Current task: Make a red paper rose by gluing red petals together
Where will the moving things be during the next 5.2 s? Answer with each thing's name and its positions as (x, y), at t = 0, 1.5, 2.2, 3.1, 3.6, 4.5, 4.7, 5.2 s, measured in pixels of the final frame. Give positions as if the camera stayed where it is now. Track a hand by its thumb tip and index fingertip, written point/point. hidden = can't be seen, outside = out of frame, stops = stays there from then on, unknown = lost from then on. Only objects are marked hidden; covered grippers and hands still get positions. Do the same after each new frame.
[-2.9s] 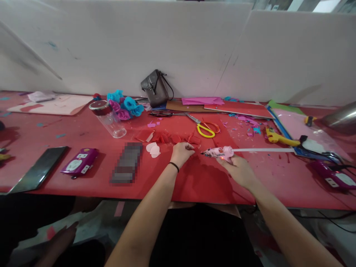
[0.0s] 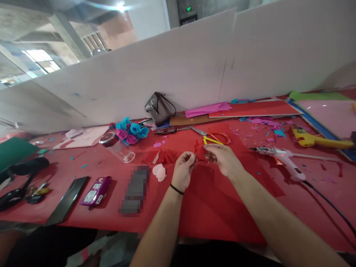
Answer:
left hand: (197, 155)/(193, 158) (197, 155)/(193, 157) (197, 155)/(194, 157) (198, 156)/(195, 154) (198, 156)/(195, 155) (193, 153)/(190, 152) stops
right hand: (202, 147)/(204, 146) (202, 147)/(204, 147) (201, 147)/(203, 148) (201, 146)/(202, 147) (204, 145)/(203, 146) (192, 161)/(191, 159) (193, 158)/(191, 159) (193, 162)/(191, 163)

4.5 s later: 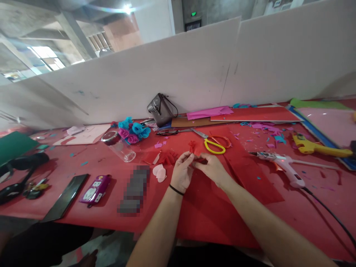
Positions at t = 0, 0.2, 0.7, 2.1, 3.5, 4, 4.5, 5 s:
right hand: (193, 163)/(192, 161) (194, 161)/(192, 161) (194, 164)/(192, 165) (195, 166)/(190, 166) (194, 166)/(189, 167) stops

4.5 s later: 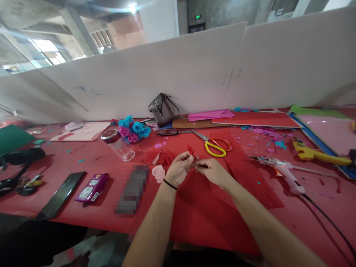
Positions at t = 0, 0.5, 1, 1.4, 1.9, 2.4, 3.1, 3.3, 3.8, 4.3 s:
red paper rose bud on stem: (191, 151) (189, 151) (190, 151) (191, 152) (190, 153) (192, 154) (199, 155) (197, 152) (198, 154) (201, 151)
left hand: (196, 157)/(194, 159) (194, 158)/(192, 153) (194, 157)/(191, 155) (194, 158)/(192, 157) (194, 159)/(191, 157) (198, 160)/(194, 158) (202, 159)/(201, 157) (201, 158)/(202, 158) (200, 158)/(200, 161) (200, 159)/(199, 151)
right hand: (194, 168)/(190, 172) (194, 168)/(189, 170) (194, 167)/(192, 172) (194, 169)/(190, 174) (193, 168)/(188, 168) (195, 165)/(191, 166) (195, 162)/(191, 163) (198, 161)/(194, 160) (198, 157)/(198, 156) (202, 155)/(200, 155)

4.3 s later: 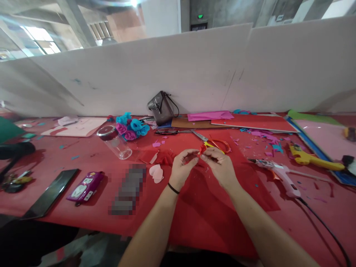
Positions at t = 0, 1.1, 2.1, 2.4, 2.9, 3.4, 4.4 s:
left hand: (199, 160)/(198, 152) (203, 161)/(201, 159) (197, 156)/(197, 156) (194, 155)/(195, 157) (193, 155)/(192, 157) (190, 154)/(191, 155) (200, 159)/(196, 159)
right hand: (201, 156)/(199, 156) (208, 153)/(207, 154) (197, 159)/(195, 158) (196, 160)/(194, 160) (196, 161)/(194, 160) (195, 161)/(193, 160) (199, 158)/(197, 156)

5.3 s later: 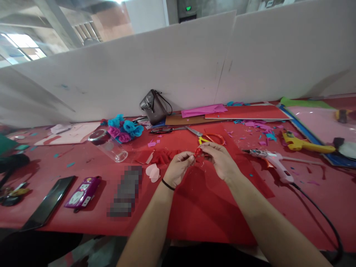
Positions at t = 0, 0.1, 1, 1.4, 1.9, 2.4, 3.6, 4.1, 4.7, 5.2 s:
red paper rose bud on stem: (197, 152) (197, 151) (195, 152) (190, 151) (190, 151) (190, 153) (191, 152) (190, 150) (184, 145) (162, 143)
left hand: (196, 157)/(194, 158) (196, 157)/(194, 158) (194, 156)/(190, 159) (191, 155)/(189, 154) (191, 154)/(187, 152) (191, 155)/(188, 152) (193, 157)/(190, 153) (193, 155)/(190, 152) (187, 151)/(186, 153) (168, 147)/(166, 149)
right hand: (200, 147)/(200, 149) (200, 147)/(199, 150) (200, 146)/(199, 149) (193, 156)/(194, 149) (194, 154)/(196, 152) (194, 159)/(191, 159) (195, 157)/(190, 156) (195, 160)/(188, 154) (199, 154)/(196, 152) (205, 145)/(205, 145)

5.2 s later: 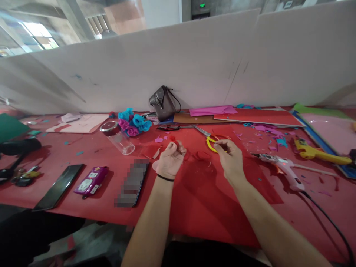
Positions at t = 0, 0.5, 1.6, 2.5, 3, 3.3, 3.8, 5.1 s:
red paper rose bud on stem: (172, 139) (178, 140) (177, 143) (184, 144) (166, 145) (166, 148) (165, 145) (181, 146)
left hand: (178, 143)/(176, 146) (179, 144)/(176, 145) (185, 149)/(184, 150) (194, 152)/(191, 149) (167, 150)/(166, 147) (170, 152)/(166, 151) (170, 151)/(169, 151) (194, 154)/(191, 157)
right hand: (215, 144)/(215, 145) (209, 157)/(208, 158) (204, 149)/(203, 148) (206, 152)/(204, 146) (208, 149)/(206, 144) (208, 152)/(206, 144) (211, 147)/(209, 146) (199, 154)/(201, 153)

